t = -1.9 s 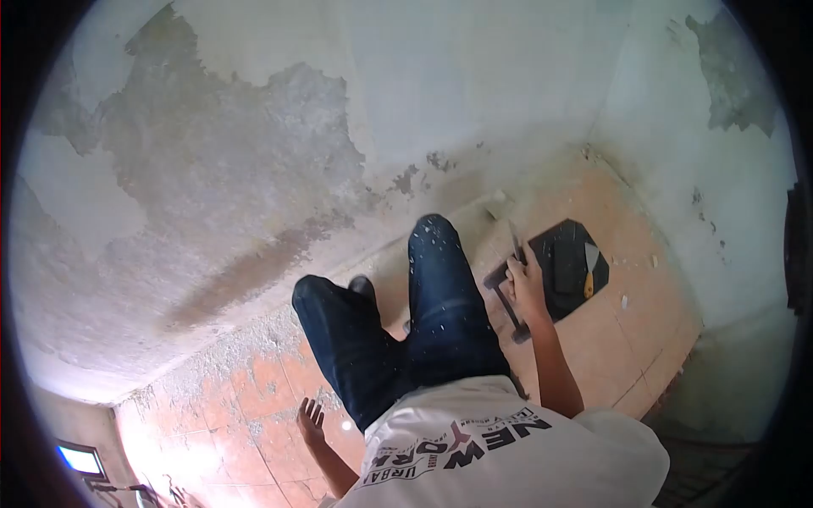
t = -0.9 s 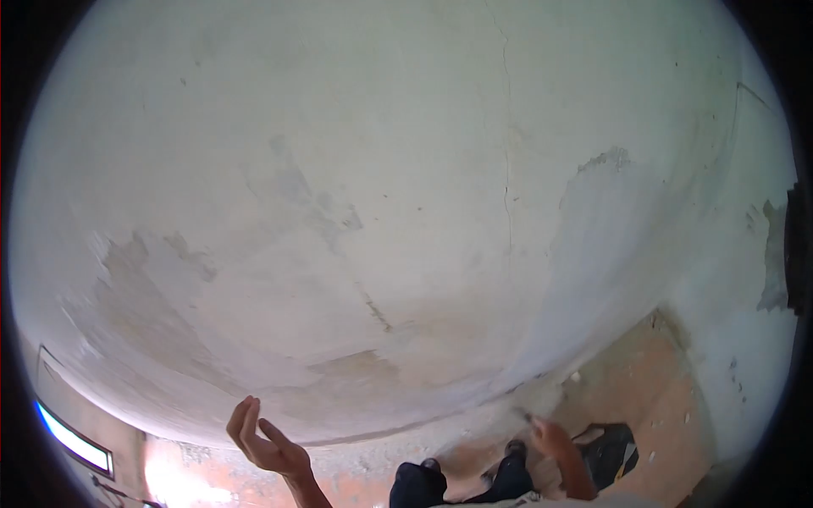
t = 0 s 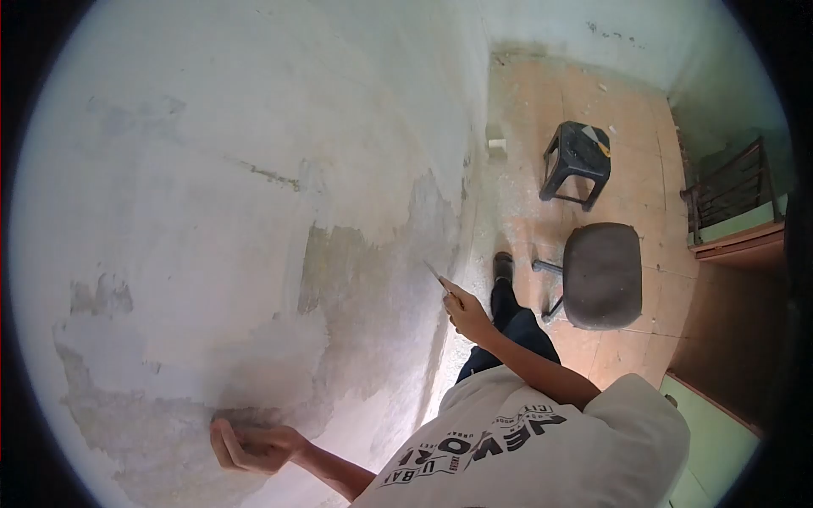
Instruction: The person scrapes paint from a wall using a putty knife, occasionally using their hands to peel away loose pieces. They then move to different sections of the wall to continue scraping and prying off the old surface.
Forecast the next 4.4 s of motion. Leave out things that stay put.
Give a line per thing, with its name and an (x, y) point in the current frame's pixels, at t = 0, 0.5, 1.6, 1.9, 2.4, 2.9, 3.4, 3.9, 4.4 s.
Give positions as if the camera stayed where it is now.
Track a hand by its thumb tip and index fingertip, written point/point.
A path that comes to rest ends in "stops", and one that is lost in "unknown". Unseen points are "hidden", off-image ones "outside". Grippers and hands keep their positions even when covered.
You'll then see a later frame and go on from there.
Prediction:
putty knife with yellow handle: (443, 283) (422, 254) (407, 261) (405, 263) (408, 260) (410, 244) (416, 255) (426, 242) (427, 229)
left hand: (234, 439)/(220, 423) (247, 410)/(235, 400) (265, 422)/(251, 403) (260, 419)/(252, 402) (271, 424)/(257, 406) (271, 427)/(258, 407) (275, 425)/(258, 405) (272, 417)/(258, 402) (273, 407)/(263, 397)
right hand: (448, 302)/(443, 279) (431, 274)/(426, 249) (416, 280)/(410, 255) (417, 279)/(409, 254) (421, 282)/(411, 258) (416, 266)/(410, 242) (425, 269)/(418, 246) (434, 251)/(426, 231) (433, 243)/(428, 223)

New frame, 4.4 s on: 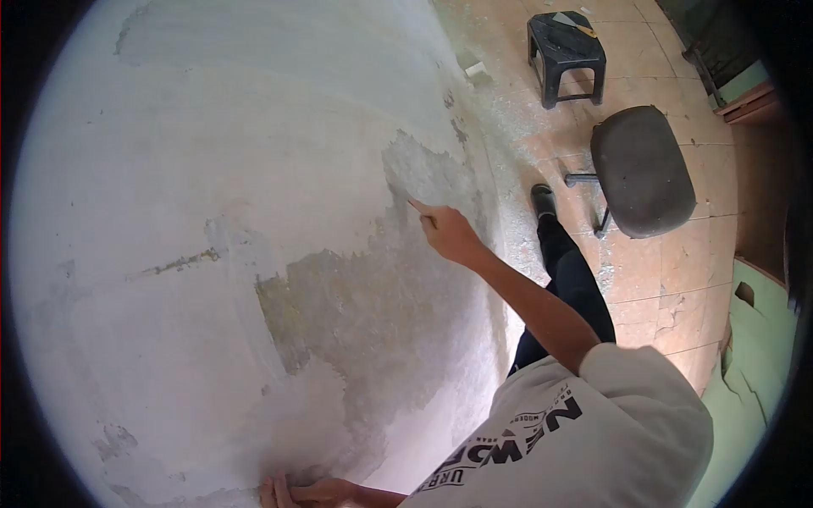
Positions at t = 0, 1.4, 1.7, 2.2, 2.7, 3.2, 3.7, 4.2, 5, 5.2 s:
putty knife with yellow handle: (414, 204) (422, 205) (417, 208) (415, 218) (416, 213) (414, 202) (412, 211) (418, 217) (421, 232) (427, 235)
left hand: (280, 490)/(277, 475) (273, 484)/(275, 471) (272, 485)/(275, 472) (275, 484)/(275, 469) (316, 449)/(301, 427) (367, 302)/(380, 278) (368, 288)/(380, 268) (365, 300)/(378, 278) (371, 311)/(380, 289) (370, 315)/(380, 292)
right hand: (427, 218)/(412, 198) (432, 215)/(415, 198) (432, 218)/(413, 201) (431, 232)/(412, 213) (429, 227)/(412, 207) (425, 215)/(408, 190) (428, 226)/(412, 205) (434, 231)/(415, 211) (432, 244)/(416, 221) (435, 249)/(417, 223)

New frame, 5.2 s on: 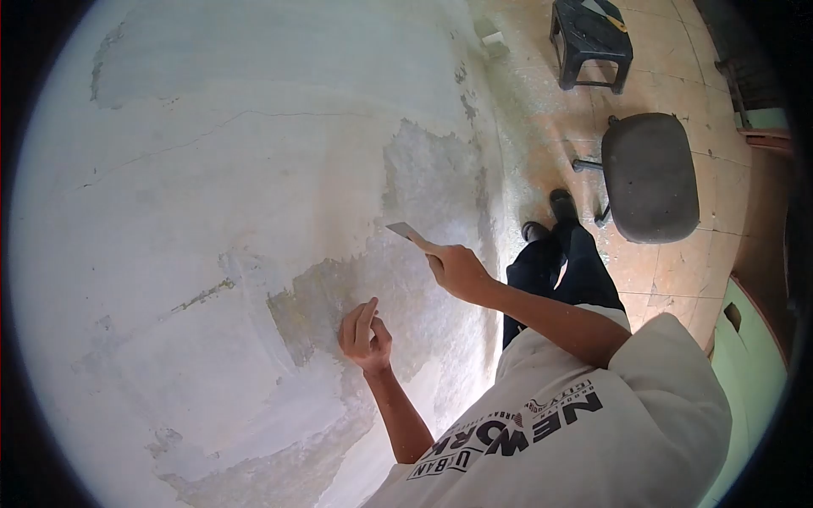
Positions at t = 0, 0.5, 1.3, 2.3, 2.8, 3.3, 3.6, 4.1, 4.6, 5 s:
putty knife with yellow handle: (420, 243) (416, 222) (408, 202) (412, 188) (408, 214) (407, 186) (404, 167) (405, 179) stops
left hand: (365, 315)/(374, 299) (368, 310)/(376, 294) (369, 307)/(379, 291) (371, 299)/(381, 282) stops
right hand: (426, 256)/(412, 230) (427, 237)/(412, 212) (419, 218)/(404, 192) (423, 203)/(407, 179) (419, 225)/(408, 212) (418, 202)/(405, 180) (417, 185)/(401, 163) (419, 195)/(400, 172) stops

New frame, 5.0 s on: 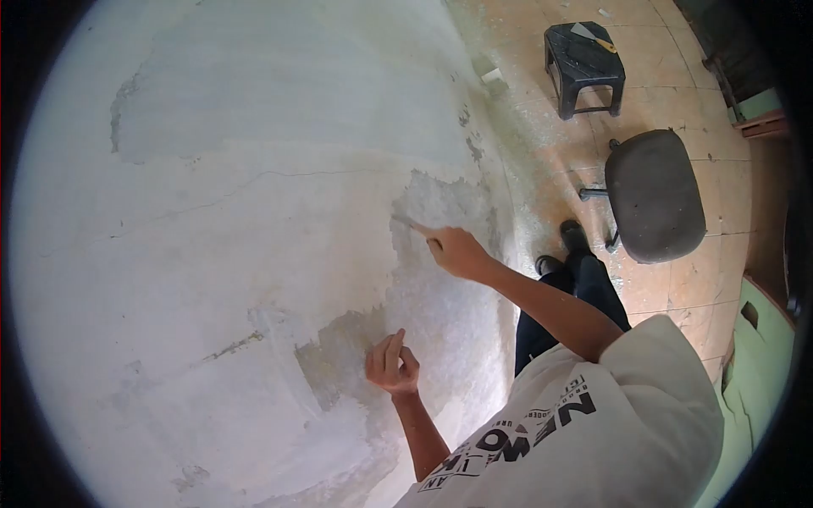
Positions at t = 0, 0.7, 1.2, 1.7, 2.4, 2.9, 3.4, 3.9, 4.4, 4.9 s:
putty knife with yellow handle: (418, 227) (421, 221) (417, 212) (422, 206) (421, 200) (427, 198) (428, 195) (428, 200) (431, 197) (429, 189)
right hand: (435, 241)/(415, 223) (435, 234)/(418, 220) (431, 224)/(411, 205) (435, 220)/(417, 203) (434, 210)/(418, 194) (437, 209)/(422, 194) (432, 204)/(422, 192) (432, 205)/(421, 194) (436, 203)/(425, 193) (429, 192)/(420, 183)

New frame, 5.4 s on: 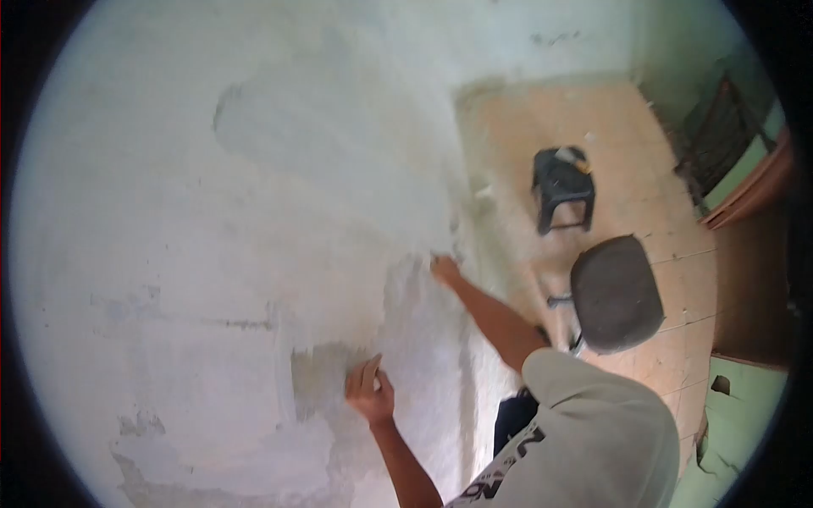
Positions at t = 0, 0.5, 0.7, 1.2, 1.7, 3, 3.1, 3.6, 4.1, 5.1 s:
putty knife with yellow handle: (436, 259) (601, 366) (575, 381) (499, 449) (514, 363) (423, 315) (416, 324) (377, 328) (365, 342) (320, 407)
left hand: (374, 368)/(379, 355) (465, 465)/(462, 457) (464, 490)/(462, 482) (406, 503)/(404, 494) (467, 436)/(463, 423) (399, 321)/(408, 311) (394, 328)/(403, 319) (368, 340)/(367, 333) (367, 354)/(349, 365) (336, 397)/(316, 413)
right hand: (429, 256)/(434, 263) (600, 371)/(603, 352) (575, 391)/(580, 366) (509, 455)/(494, 436) (524, 370)/(509, 352) (454, 324)/(447, 321) (438, 328)/(425, 323) (384, 310)/(369, 324) (375, 329)/(366, 344) (331, 393)/(329, 399)

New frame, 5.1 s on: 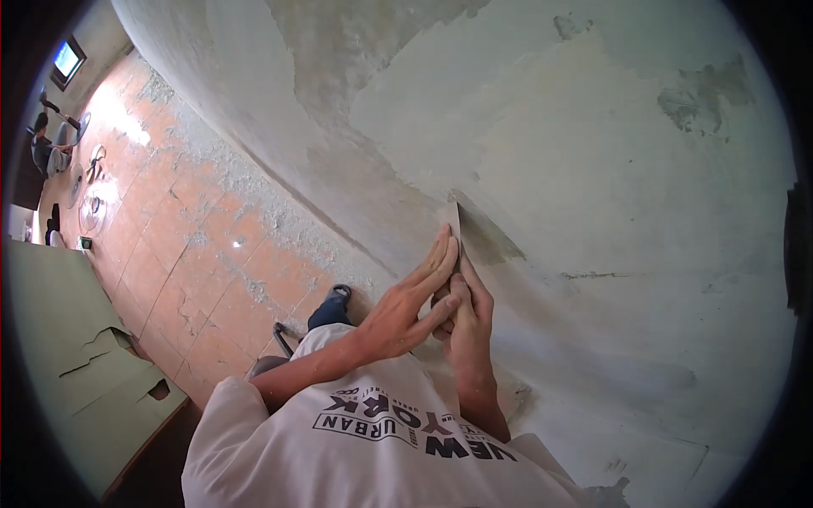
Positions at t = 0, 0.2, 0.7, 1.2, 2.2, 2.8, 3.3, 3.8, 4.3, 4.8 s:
putty knife with yellow handle: (455, 241) (453, 237) (454, 238) (450, 235) (498, 301) (502, 294) (499, 295) (464, 313) (504, 322) (519, 305)
left hand: (455, 298)/(454, 237) (450, 296)/(453, 233) (454, 295)/(454, 232) (445, 291)/(450, 232) (485, 345)/(505, 296) (495, 347)/(508, 289) (494, 345)/(507, 292) (459, 329)/(466, 300) (492, 337)/(486, 343) (508, 315)/(495, 314)
right hand: (460, 273)/(452, 242) (458, 272)/(452, 240) (455, 276)/(453, 242) (450, 273)/(450, 240) (500, 324)/(500, 299) (506, 319)/(502, 294) (497, 321)/(498, 295) (465, 334)/(490, 303) (523, 311)/(508, 302) (536, 301)/(513, 286)

